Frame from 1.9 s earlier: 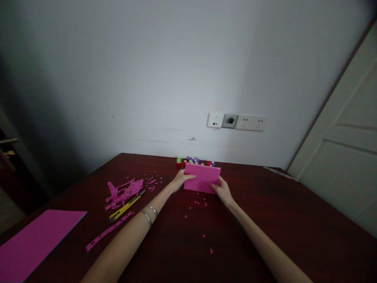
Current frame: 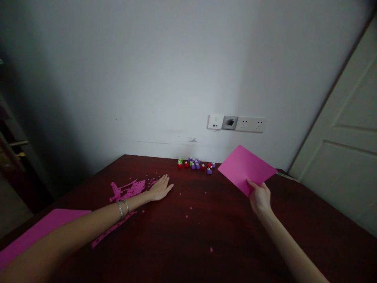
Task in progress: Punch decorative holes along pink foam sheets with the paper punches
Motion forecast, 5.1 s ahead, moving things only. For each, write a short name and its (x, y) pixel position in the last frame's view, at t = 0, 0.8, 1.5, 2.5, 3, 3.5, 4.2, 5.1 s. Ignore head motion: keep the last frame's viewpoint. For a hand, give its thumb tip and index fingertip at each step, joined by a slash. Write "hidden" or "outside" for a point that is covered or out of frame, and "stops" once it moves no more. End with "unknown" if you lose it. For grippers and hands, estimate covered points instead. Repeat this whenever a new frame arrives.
small stack of pink sheets: (246, 170) (243, 173) (239, 175) (229, 178) (221, 182) (209, 188) (210, 187) (201, 213)
tiny pink punched scraps: (168, 194) hidden hidden (150, 179) stops
left hand: (175, 186)/(172, 178) (179, 208)/(183, 194) (210, 215)/(216, 203) (149, 166)/(152, 166) (168, 167)/(172, 159) (198, 188)/(199, 184) (196, 185)/(201, 183) (188, 208)/(193, 197)
right hand: (247, 180)/(252, 176) (245, 182)/(249, 179) (242, 183)/(247, 180) (233, 187)/(237, 184) (227, 189)/(228, 184) (217, 195)/(217, 189) (219, 195)/(217, 190) (216, 218)/(213, 195)

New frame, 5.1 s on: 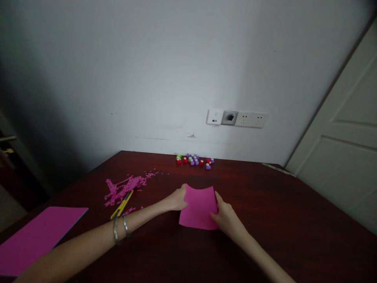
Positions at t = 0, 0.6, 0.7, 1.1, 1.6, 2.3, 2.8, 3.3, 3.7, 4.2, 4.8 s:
left hand: (187, 204)/(192, 192) (185, 208)/(184, 185) (185, 208)/(183, 184) (185, 208)/(183, 181) (185, 207)/(183, 181) (171, 172)/(173, 170) (175, 176)/(179, 174) (175, 176)/(179, 174) (175, 177)/(179, 174) (175, 177)/(179, 174) (174, 171)/(175, 168)
right hand: (214, 213)/(212, 191) (213, 216)/(214, 197) (213, 215)/(214, 199) (213, 216)/(214, 205) (213, 215)/(215, 206) (224, 186)/(224, 181) stops

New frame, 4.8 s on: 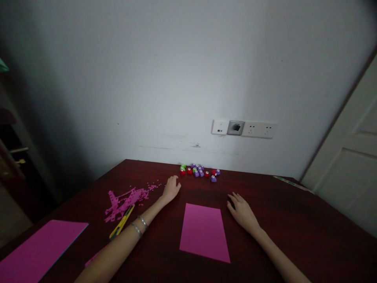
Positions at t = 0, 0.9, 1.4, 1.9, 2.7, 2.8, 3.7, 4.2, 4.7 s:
red paper punch: (183, 172) (182, 171) (182, 168) (197, 179) (210, 204) (211, 204) (219, 211) stops
left hand: (178, 183)/(179, 179) (184, 173)/(181, 171) (185, 170)/(183, 169) (196, 182)/(195, 177) (208, 209)/(208, 202) (209, 210)/(209, 204) (201, 213)/(199, 204) stops
right hand: (229, 202)/(229, 195) (229, 202)/(229, 195) (229, 202)/(228, 195) (229, 202)/(228, 195) (214, 212)/(210, 203) (213, 212)/(210, 206) (219, 216)/(219, 213) stops

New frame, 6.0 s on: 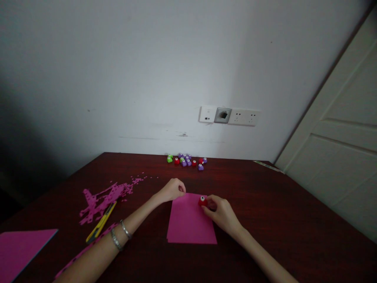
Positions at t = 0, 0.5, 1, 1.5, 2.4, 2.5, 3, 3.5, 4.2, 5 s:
red paper punch: (203, 201) (209, 193) (213, 191) (212, 191) (211, 192) (212, 193) (211, 193) (210, 194) (208, 197) (206, 201)
right hand: (204, 206)/(203, 204) (209, 198)/(209, 196) (213, 196)/(213, 191) (212, 196)/(213, 192) (212, 197)/(213, 192) (212, 198)/(213, 192) (211, 199)/(211, 192) (212, 199)/(210, 192) (210, 202)/(208, 195) (209, 204)/(206, 200)

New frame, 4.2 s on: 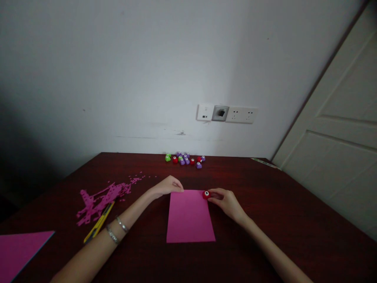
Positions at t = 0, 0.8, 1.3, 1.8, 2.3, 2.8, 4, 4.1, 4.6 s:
left hand: (184, 192)/(184, 192) (184, 196)/(182, 198) (184, 194)/(183, 196) (195, 203)/(193, 191) (202, 217)/(197, 194) unknown
right hand: (208, 199)/(207, 193) (207, 201)/(205, 198) (207, 199)/(205, 196) (208, 201)/(206, 194) (209, 201)/(206, 196) (209, 201)/(206, 196) (202, 191)/(208, 196) stops

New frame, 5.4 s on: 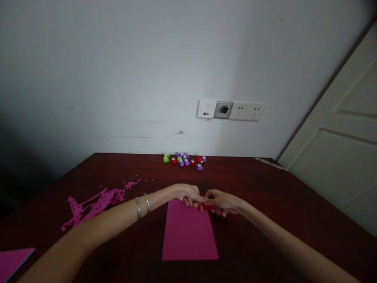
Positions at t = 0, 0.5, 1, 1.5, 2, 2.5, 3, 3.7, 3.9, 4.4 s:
left hand: (213, 201)/(200, 212) (214, 201)/(200, 207) (202, 206)/(199, 207) (198, 215)/(198, 208) (199, 215)/(198, 209) (198, 214)/(198, 208) (199, 215)/(197, 208) (195, 196)/(194, 193) (195, 197)/(194, 197) (193, 197)/(194, 199)
right hand: (202, 201)/(205, 202) (204, 201)/(208, 201) (203, 199)/(209, 199) (204, 201)/(207, 202) (207, 203)/(207, 199) (209, 209)/(207, 203) stops

